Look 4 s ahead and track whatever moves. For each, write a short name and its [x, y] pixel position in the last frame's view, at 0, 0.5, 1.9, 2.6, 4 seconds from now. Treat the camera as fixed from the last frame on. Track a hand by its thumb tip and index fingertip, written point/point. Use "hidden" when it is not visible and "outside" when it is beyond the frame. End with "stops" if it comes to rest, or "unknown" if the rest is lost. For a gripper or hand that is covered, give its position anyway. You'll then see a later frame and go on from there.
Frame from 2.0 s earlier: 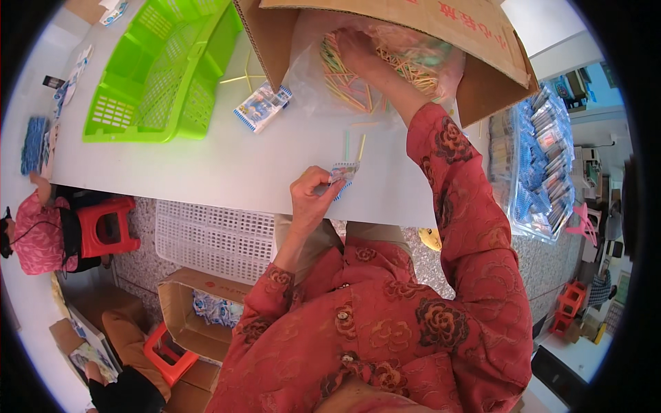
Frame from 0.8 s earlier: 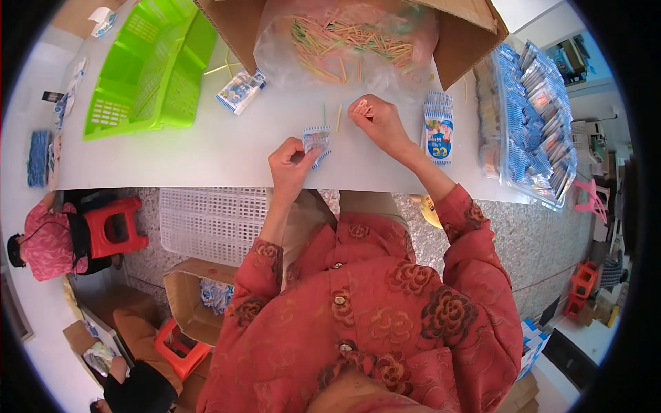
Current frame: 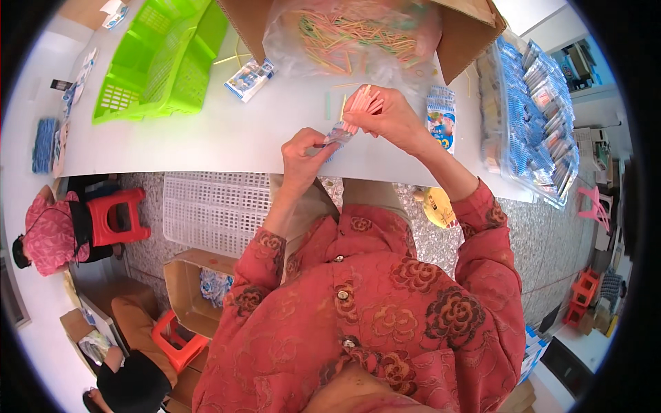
blue and white candy packet: [336, 138] [338, 136] [349, 105] [417, 148] [417, 143]
bunch of pink candy sticks: [360, 106] [359, 114] [345, 100] hidden hidden
stack of empty blue and white packets: [249, 80] [249, 80] [249, 80] [249, 80] [274, 113]
left hand: [331, 145]/[324, 145] [339, 140]/[331, 145] [332, 103]/[338, 101] [362, 137]/[366, 134] [282, 130]/[258, 110]
right hand: [346, 116]/[349, 116] [347, 121]/[349, 114] [364, 96]/[364, 92] [404, 145]/[404, 132] [345, 148]/[342, 122]

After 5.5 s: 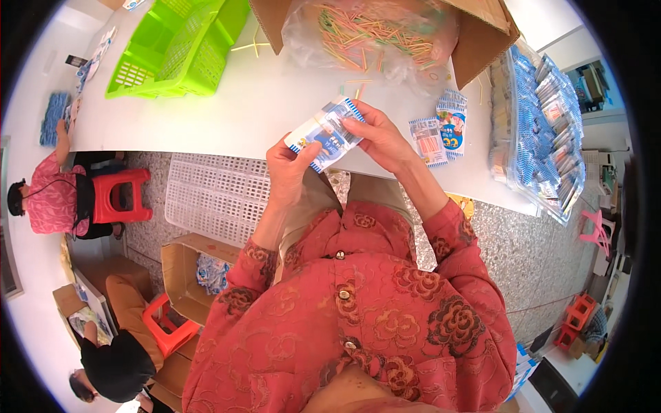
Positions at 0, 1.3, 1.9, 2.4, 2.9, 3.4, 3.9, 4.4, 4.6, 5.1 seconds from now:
stack of empty blue and white packets: [325, 134] [332, 125] [342, 148] [296, 117] [290, 106] stops
blue and white candy packet: hidden hidden hidden hidden hidden hidden hidden hidden [290, 111] [312, 138]
left hand: [315, 145]/[313, 132] [331, 136]/[321, 130] [330, 156]/[325, 148] [286, 125]/[286, 123] [285, 113]/[281, 115] [288, 116]/[272, 112] [290, 119]/[272, 107] [290, 119]/[271, 106] [282, 115]/[261, 102] [306, 136]/[303, 137]
right hand: [343, 122]/[330, 109] [347, 134]/[350, 132] [392, 84]/[390, 85] [421, 233]/[424, 234] [418, 226]/[418, 214] [307, 102]/[310, 77] [301, 108]/[302, 80] [299, 97]/[299, 87] [302, 93]/[303, 87] [316, 122]/[317, 114]

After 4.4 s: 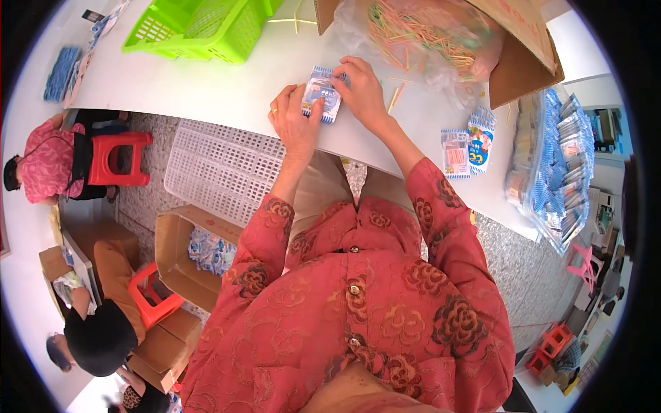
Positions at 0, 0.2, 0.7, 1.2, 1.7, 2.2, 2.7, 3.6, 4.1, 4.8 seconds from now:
blue and white candy packet: hidden [325, 96] [350, 129] [357, 135] [355, 135] [365, 133] [367, 135] [361, 127] [338, 109] [341, 111]
left hand: [320, 104]/[303, 87] [315, 99]/[294, 81] [342, 126]/[338, 127] [356, 133]/[343, 137] [354, 136]/[345, 142] [359, 145]/[352, 144] [363, 143]/[353, 142] [364, 132]/[358, 128] [340, 118]/[334, 115] [342, 122]/[336, 120]
right hand: [334, 83]/[337, 74] [341, 80]/[343, 75] [359, 115]/[360, 106] [368, 126]/[365, 114] [370, 118]/[368, 118] [374, 130]/[372, 113] [387, 146]/[387, 128] [375, 133]/[372, 124] [388, 41]/[392, 36] [386, 41]/[386, 32]

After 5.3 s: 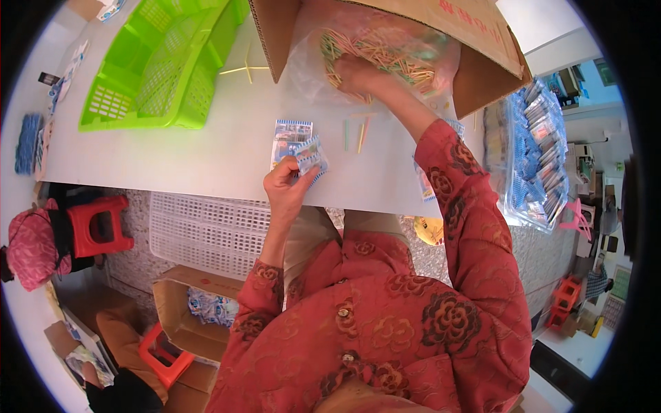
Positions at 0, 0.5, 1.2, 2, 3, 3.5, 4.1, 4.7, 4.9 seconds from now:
blue and white candy packet: [310, 159] [308, 159] [305, 157] [362, 158] [372, 142] [362, 142] [308, 166] [324, 162] [321, 161]
bunch of yellow candy sticks: hidden hidden [388, 78] [412, 139] [399, 115] [363, 131] [312, 147] [331, 149] [329, 148]
few green, yellow and pink candy sticks: [356, 134] [356, 134] [356, 134] [356, 134] [356, 134] [356, 134] [356, 134] [373, 125] [379, 122]
left hand: [312, 170]/[306, 161] [312, 170]/[307, 165] [307, 168]/[303, 162] [357, 172]/[356, 167] [366, 157]/[365, 150] [361, 157]/[360, 150] [310, 173]/[308, 162] [323, 177]/[320, 169] [322, 176]/[320, 169]
right hand: [339, 85]/[338, 76] [340, 77]/[339, 75] [380, 80]/[378, 81] [402, 140]/[401, 131] [401, 110]/[380, 112] [388, 132]/[371, 116] [374, 130]/[361, 119] [356, 136]/[347, 134] [357, 141]/[346, 134]

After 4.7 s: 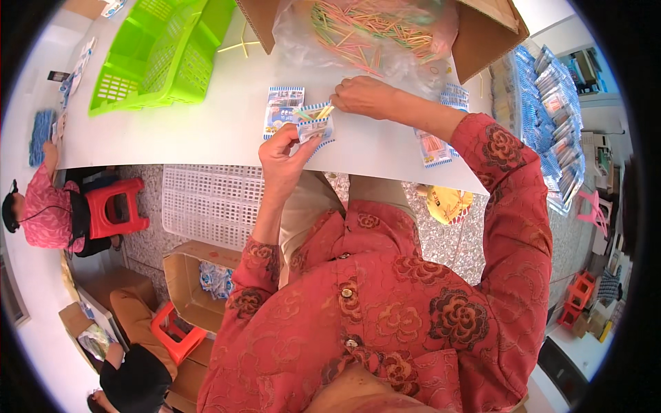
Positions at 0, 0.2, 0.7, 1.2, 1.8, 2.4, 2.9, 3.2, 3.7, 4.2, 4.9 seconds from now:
blue and white candy packet: [315, 125] [313, 124] [329, 126] [345, 131] [341, 125] [335, 121] [349, 129] [340, 128] [346, 130] [344, 129] [335, 132]
bunch of yellow candy sticks: [322, 113] [320, 112] [338, 115] hidden hidden hidden hidden hidden hidden hidden hidden
few green, yellow and pink candy sticks: [363, 84] [367, 79] [379, 66] [364, 101] [334, 106] hidden hidden hidden hidden hidden hidden
left hand: [315, 140]/[312, 132] [314, 140]/[312, 133] [328, 140]/[326, 133] [340, 145]/[341, 136] [341, 139]/[340, 126] [318, 122]/[327, 119] [336, 132]/[333, 126] [337, 139]/[331, 136] [339, 139]/[336, 138] [341, 140]/[339, 134] [332, 143]/[328, 139]
right hand: [355, 103]/[345, 101] [356, 109]/[345, 102] [377, 80]/[375, 79] [364, 116]/[359, 111] [349, 110]/[323, 90] [351, 109]/[347, 104] [349, 129]/[342, 119] [351, 128]/[343, 118] [345, 132]/[345, 124] [350, 128]/[345, 120] [369, 64]/[369, 62]

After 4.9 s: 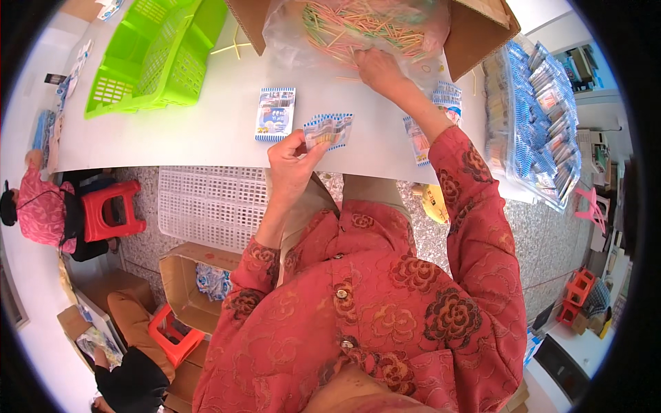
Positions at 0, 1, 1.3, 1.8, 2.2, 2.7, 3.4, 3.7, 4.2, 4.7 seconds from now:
blue and white candy packet: [417, 140] [417, 140] [417, 140] [417, 140] [417, 140] [417, 140] [438, 153] [458, 154] [464, 145] [450, 141]
blue and white candy packet: [327, 132] [343, 136] [336, 131] [345, 130] [354, 133] [379, 149] [412, 141] [426, 145] [432, 134] [426, 129]
left hand: [325, 143]/[321, 138] [337, 148]/[332, 142] [335, 145]/[329, 140] [343, 146]/[340, 136] [348, 146]/[350, 135] [361, 148]/[368, 151] [392, 123]/[390, 111] [415, 126]/[414, 120] [420, 131]/[404, 106] [427, 143]/[410, 104]
right hand: [363, 64]/[362, 62] [370, 114]/[367, 113] [375, 116]/[372, 112] [374, 112]/[359, 98] [379, 119]/[364, 105] [397, 159]/[399, 121] [426, 139]/[428, 130] [438, 143]/[443, 135] [443, 135]/[451, 129] [443, 96]/[452, 90]

